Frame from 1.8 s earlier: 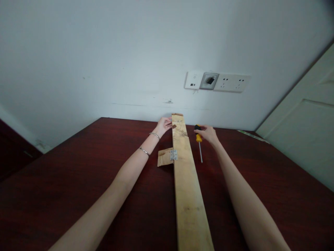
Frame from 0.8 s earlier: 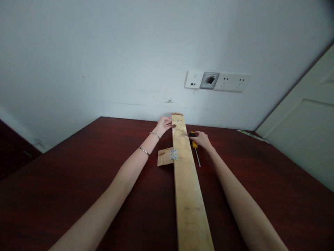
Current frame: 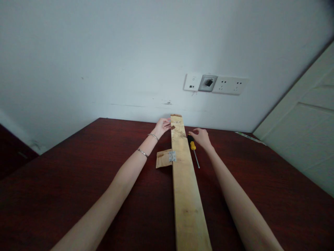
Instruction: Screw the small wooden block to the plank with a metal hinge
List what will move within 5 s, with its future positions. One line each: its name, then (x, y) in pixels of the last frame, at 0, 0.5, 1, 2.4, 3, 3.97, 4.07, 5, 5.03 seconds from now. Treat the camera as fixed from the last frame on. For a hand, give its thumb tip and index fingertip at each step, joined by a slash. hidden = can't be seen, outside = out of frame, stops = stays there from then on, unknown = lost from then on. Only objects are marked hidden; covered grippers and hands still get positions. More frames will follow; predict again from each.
small hinged wooden block: (163, 159) (163, 159) (163, 159) (162, 159) (167, 149) (180, 159) stops
left hand: (169, 123)/(171, 119) (168, 123)/(171, 119) (167, 122)/(169, 119) (158, 171)/(158, 156) (167, 158)/(172, 133) (186, 161)/(194, 142) (185, 149)/(188, 137) (187, 163)/(190, 147) (186, 162)/(189, 145)
right hand: (188, 133)/(192, 132) (181, 137)/(180, 138) (180, 139)/(180, 137) stops

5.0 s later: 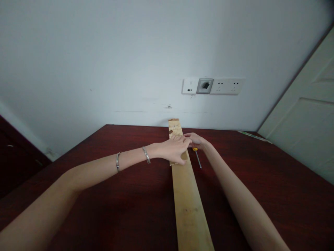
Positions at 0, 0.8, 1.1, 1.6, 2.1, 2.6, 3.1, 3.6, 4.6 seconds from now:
long wooden plank: (182, 171) (182, 171) (182, 171) (182, 171) (182, 171) (183, 170) (181, 170) (206, 166) (269, 174)
small hinged wooden block: (180, 158) (162, 162) (163, 162) (161, 162) (161, 162) (161, 162) (161, 162) (180, 158) (243, 163)
left hand: (186, 163)/(189, 146) (158, 172)/(163, 149) (161, 172)/(164, 148) (173, 133)/(171, 136) (174, 133)/(173, 133) (174, 132)/(173, 132) (173, 132)/(172, 132) (188, 127)/(187, 127) (177, 132)/(179, 135)
right hand: (181, 143)/(180, 139) (179, 140)/(179, 137) (179, 140)/(179, 137) (179, 140)/(179, 136) (177, 138)/(177, 136) (180, 186)/(190, 158) (180, 208)/(193, 183) (216, 210)/(232, 182) (294, 210)/(308, 196)

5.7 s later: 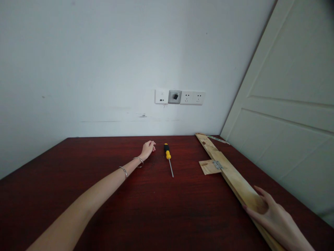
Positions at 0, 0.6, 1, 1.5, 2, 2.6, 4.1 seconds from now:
yellow and black screwdriver: (169, 157) (169, 157) (169, 157) (169, 157) (168, 156) (183, 145) hidden
right hand: (245, 201)/(254, 188) (246, 202)/(254, 190) (241, 191)/(246, 177) (169, 154)/(176, 153) (166, 156)/(170, 156) (181, 145)/(184, 144) (187, 143)/(190, 142)

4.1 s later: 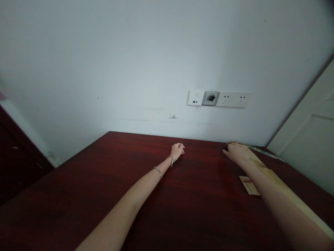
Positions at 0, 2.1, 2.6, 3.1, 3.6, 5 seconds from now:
long wooden plank: (279, 186) (279, 186) (279, 186) (279, 186) (298, 207) (161, 159)
small hinged wooden block: (250, 185) (250, 185) (250, 185) (250, 185) (258, 183) (142, 161)
left hand: (182, 145)/(185, 149) (162, 154)/(160, 149) (171, 152)/(169, 148) (231, 175)/(227, 162) (256, 195)/(251, 178) (140, 172)/(140, 153)
right hand: (221, 150)/(225, 150) (184, 158)/(186, 153) (230, 161)/(232, 149) (312, 239)/(326, 219) (321, 250)/(328, 226) (178, 180)/(176, 159)

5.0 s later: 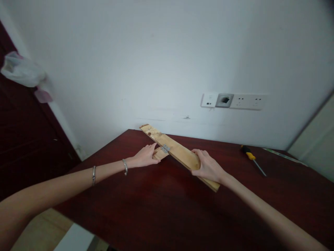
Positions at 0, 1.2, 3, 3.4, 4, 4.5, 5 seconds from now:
yellow and black screwdriver: (252, 158) (252, 158) (252, 158) (249, 154) (250, 145) (220, 135) (211, 143)
long wooden plank: (177, 152) (203, 175) (210, 185) stops
small hinged wooden block: (161, 153) (183, 166) (191, 170) stops
left hand: (160, 161)/(159, 146) (181, 174)/(183, 155) (186, 154)/(187, 143) (190, 175)/(192, 161) (186, 178)/(190, 159) (188, 183)/(192, 161) (189, 184)/(193, 168)
right hand: (193, 171)/(191, 153) (213, 205)/(220, 192) (251, 152)/(256, 153) (241, 153)/(253, 155) (247, 140)/(248, 143) (216, 136)/(218, 133) (207, 143)/(209, 140)

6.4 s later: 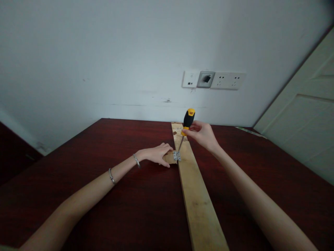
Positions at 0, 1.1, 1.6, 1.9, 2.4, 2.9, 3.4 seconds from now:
right hand: (182, 130)/(184, 128) (183, 131)/(190, 108) (187, 122)/(182, 107) (181, 120)/(181, 114) (181, 121)/(180, 115) stops

